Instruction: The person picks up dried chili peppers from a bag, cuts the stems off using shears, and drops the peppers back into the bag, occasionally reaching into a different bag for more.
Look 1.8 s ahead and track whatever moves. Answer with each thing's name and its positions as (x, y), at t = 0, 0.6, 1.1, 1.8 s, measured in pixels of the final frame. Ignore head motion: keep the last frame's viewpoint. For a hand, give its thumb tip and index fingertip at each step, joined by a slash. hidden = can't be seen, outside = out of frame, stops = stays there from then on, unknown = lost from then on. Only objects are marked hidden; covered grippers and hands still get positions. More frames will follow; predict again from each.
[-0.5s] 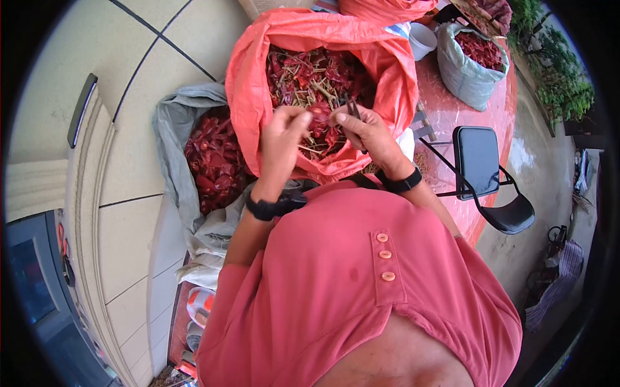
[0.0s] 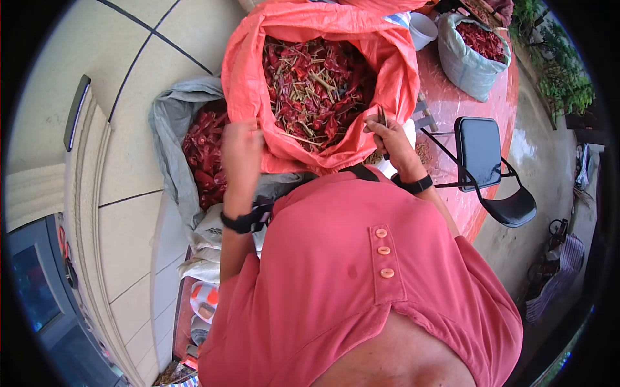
dried red chili pepper: hidden (317, 122) (222, 118) hidden
left hand: (255, 133)/(254, 122) (327, 121)/(330, 116) (235, 132)/(237, 124) (328, 128)/(333, 122)
right hand: (371, 123)/(367, 122) (379, 131)/(375, 131) (369, 131)/(365, 131) (378, 134)/(374, 133)

